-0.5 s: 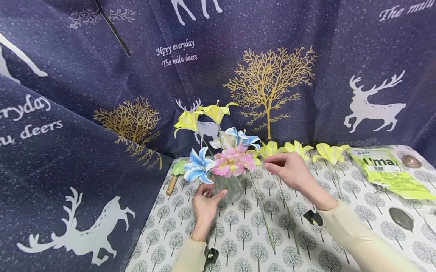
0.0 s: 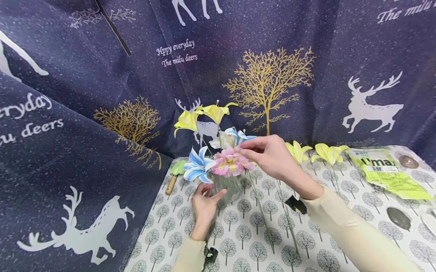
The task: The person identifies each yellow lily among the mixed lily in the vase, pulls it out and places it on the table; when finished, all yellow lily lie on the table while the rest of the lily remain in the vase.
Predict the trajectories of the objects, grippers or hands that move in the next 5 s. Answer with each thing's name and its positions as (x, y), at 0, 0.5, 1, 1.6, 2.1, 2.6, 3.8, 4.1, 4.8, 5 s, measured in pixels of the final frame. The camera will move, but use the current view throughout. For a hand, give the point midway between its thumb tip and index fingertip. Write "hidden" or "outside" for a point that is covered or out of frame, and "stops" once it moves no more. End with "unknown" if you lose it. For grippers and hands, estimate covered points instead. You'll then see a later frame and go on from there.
yellow lily with green stem: (217, 113) (217, 113) (217, 113) (215, 114) (214, 109) (218, 101) (244, 61) (271, 55) (390, 39) (431, 39)
right hand: (239, 150) (212, 131) (218, 131) (217, 135) (216, 132) (220, 125) (236, 90) (255, 85) (336, 72) (374, 74)

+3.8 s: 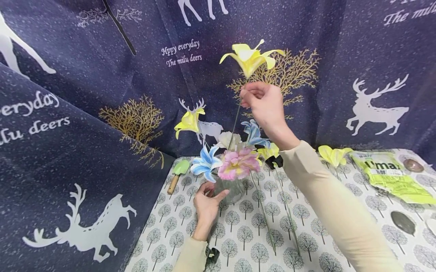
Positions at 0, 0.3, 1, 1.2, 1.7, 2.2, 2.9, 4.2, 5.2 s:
yellow lily with green stem: (249, 62) (277, 56) (401, 40) outside outside (398, 140) (370, 178) (365, 184) (365, 184)
right hand: (241, 91) (260, 86) (343, 73) (381, 76) (420, 115) (388, 170) (368, 203) (361, 176) (223, 130)

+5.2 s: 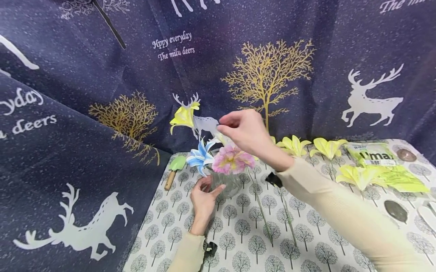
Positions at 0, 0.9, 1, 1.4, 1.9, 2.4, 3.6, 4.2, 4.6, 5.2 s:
yellow lily with green stem: (185, 116) (184, 116) (184, 117) (185, 110) (194, 89) (218, 67) (326, 50) (379, 73) (340, 114) (299, 154)
right hand: (217, 126) (199, 137) (199, 138) (199, 132) (204, 116) (220, 99) (291, 87) (343, 114) (331, 151) (305, 183)

